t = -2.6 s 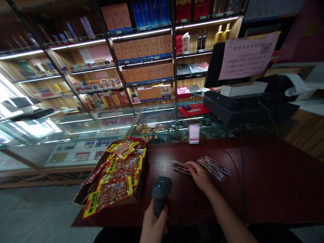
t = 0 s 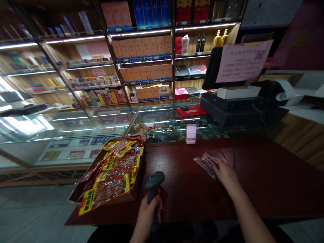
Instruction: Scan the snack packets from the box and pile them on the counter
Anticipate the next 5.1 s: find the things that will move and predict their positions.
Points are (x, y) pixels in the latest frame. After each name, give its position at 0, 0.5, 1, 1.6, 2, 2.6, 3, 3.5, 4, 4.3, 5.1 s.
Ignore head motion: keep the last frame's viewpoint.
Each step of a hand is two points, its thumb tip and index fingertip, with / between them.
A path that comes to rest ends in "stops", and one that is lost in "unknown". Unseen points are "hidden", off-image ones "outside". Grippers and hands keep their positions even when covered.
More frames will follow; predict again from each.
handheld barcode scanner: (154, 187) (155, 188) (152, 188) (159, 190) (159, 190) (153, 187) (153, 189) (152, 188) (153, 185) (154, 185) (163, 188)
slim clear snack packet: (212, 161) (152, 167) (154, 167) (178, 165) (178, 166) (178, 161) (130, 138) (134, 138) stops
slim clear snack packet: (204, 167) (204, 167) (204, 167) (204, 167) (204, 167) (204, 167) (204, 167) (204, 167) (203, 166) (197, 166) (209, 162)
left hand: (159, 194)/(159, 192) (162, 195)/(160, 194) (157, 196)/(158, 194) (166, 201)/(163, 201) (167, 201)/(163, 202) (160, 194)/(160, 193) (159, 195)/(159, 195) (159, 195)/(159, 196) (160, 192)/(159, 190) (160, 193)/(160, 191) (167, 198)/(167, 196)
right hand: (209, 163)/(210, 160) (175, 160)/(176, 159) (158, 169)/(158, 165) (179, 167)/(180, 164) (179, 166)/(180, 165) (178, 161)/(178, 159) (132, 141)/(133, 138) (172, 153)/(173, 151) (203, 169)/(206, 164) (200, 171)/(199, 163) (202, 164)/(200, 160)

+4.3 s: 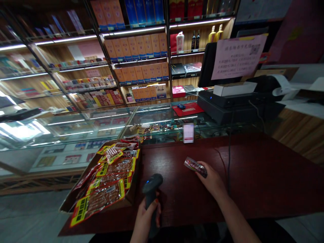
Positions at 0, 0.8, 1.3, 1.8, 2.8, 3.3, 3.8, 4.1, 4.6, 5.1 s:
handheld barcode scanner: (151, 189) (161, 191) (160, 192) (165, 196) (167, 194) (168, 192) (170, 186) (171, 182) (161, 192) (157, 194)
slim clear snack packet: (195, 167) (207, 162) (197, 163) (191, 164) (190, 165) (190, 166) (190, 165) (190, 165) (177, 159) (121, 144)
left hand: (157, 197)/(158, 195) (165, 202)/(165, 199) (166, 203)/(166, 200) (173, 212)/(170, 213) (175, 207)/(172, 208) (175, 204)/(173, 203) (178, 196)/(176, 195) (179, 194)/(176, 194) (168, 201)/(167, 198) (163, 200)/(164, 200)
right hand: (198, 172)/(197, 163) (199, 164)/(198, 161) (195, 164)/(195, 162) (191, 165)/(191, 165) (189, 166)/(189, 165) (189, 166)/(189, 166) (189, 166)/(189, 167) (189, 166)/(189, 166) (179, 158)/(180, 157) (125, 144)/(126, 140)

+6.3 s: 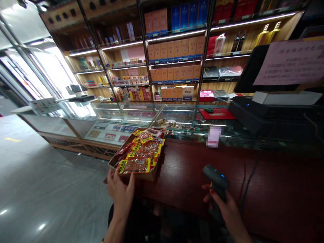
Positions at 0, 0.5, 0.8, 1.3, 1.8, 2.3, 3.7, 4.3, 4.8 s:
handheld barcode scanner: (217, 186) (217, 183) (217, 182) (222, 183) (228, 185) (227, 187) (225, 186) (228, 186) (228, 186)
yellow and red snack packet: (134, 165) (129, 165) (112, 173) (183, 168) (189, 154) (191, 156) (195, 156) (245, 165) (245, 165)
left hand: (132, 172)/(120, 166) (124, 171)/(116, 172) (111, 176)/(105, 174) (179, 164)/(176, 164) (185, 153)/(184, 154) (187, 153)/(186, 154) (191, 155)/(189, 156) (187, 154)/(188, 148) (149, 154)/(149, 145)
right hand: (210, 190)/(206, 188) (212, 184)/(208, 181) (212, 184)/(208, 180) (218, 184)/(213, 180) (228, 181)/(218, 178) (222, 184)/(216, 181) (221, 186)/(215, 185) (223, 188)/(218, 187) (224, 188)/(220, 186)

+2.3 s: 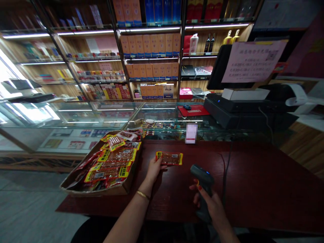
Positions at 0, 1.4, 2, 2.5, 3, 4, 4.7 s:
handheld barcode scanner: (204, 186) (202, 185) (205, 185) (205, 185) (204, 184) (197, 187) (191, 192)
yellow and red snack packet: (169, 159) (175, 156) (219, 153) stops
yellow and red snack packet: (107, 173) (107, 173) (107, 173) (105, 173) (152, 166) (161, 173) (159, 175)
left hand: (165, 155)/(165, 157) (170, 157)/(168, 158) (164, 158)/(165, 151) (120, 165)/(121, 154) (145, 174)/(151, 164) (155, 177)/(156, 172) (153, 178)/(155, 174)
right hand: (198, 185)/(194, 182) (198, 188)/(193, 186) (200, 189)/(196, 188) (201, 189)/(198, 186) (200, 188)/(197, 185) (191, 193)/(190, 196) (187, 201)/(187, 207)

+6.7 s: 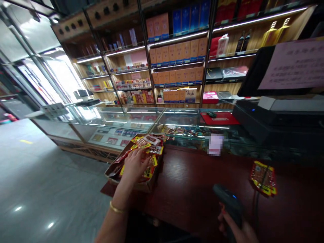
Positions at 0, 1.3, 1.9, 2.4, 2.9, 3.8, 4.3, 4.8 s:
handheld barcode scanner: hidden (217, 208) (217, 204) (217, 206) (248, 220) (232, 207) (227, 205) (227, 206)
yellow and red snack packet: (139, 164) (177, 178) (179, 178) (185, 178) (216, 174) (247, 173) stops
yellow and red snack packet: hidden (136, 171) (136, 171) (136, 171) (136, 171) (138, 169) (138, 169) (178, 175)
left hand: (149, 157)/(147, 149) (173, 180)/(173, 176) (176, 180)/(176, 177) (182, 182)/(183, 179) (217, 175)/(209, 167) (144, 160)/(142, 153) (134, 173)/(134, 162) (176, 175)/(179, 173)

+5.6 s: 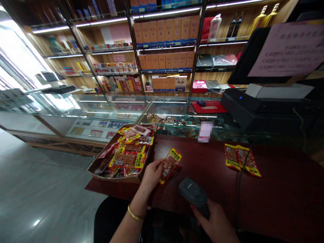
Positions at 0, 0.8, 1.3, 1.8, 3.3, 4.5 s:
handheld barcode scanner: (195, 196) (232, 199) (235, 198) (224, 191) (210, 184) (227, 192)
yellow and red snack packet: (169, 165) (233, 154) (245, 154) (246, 157) stops
yellow and red snack packet: (128, 159) (128, 159) (128, 159) (128, 159) (167, 163) (187, 165)
left hand: (164, 164)/(167, 161) (232, 153)/(233, 153) (242, 160)/(245, 157) (154, 154)/(157, 146) (172, 166)/(171, 162) (187, 165)/(181, 160)
right hand: (192, 205)/(192, 209) (226, 202)/(217, 200) (230, 202)/(219, 198) (218, 197)/(214, 195) (205, 186)/(200, 184) (222, 193)/(216, 190)

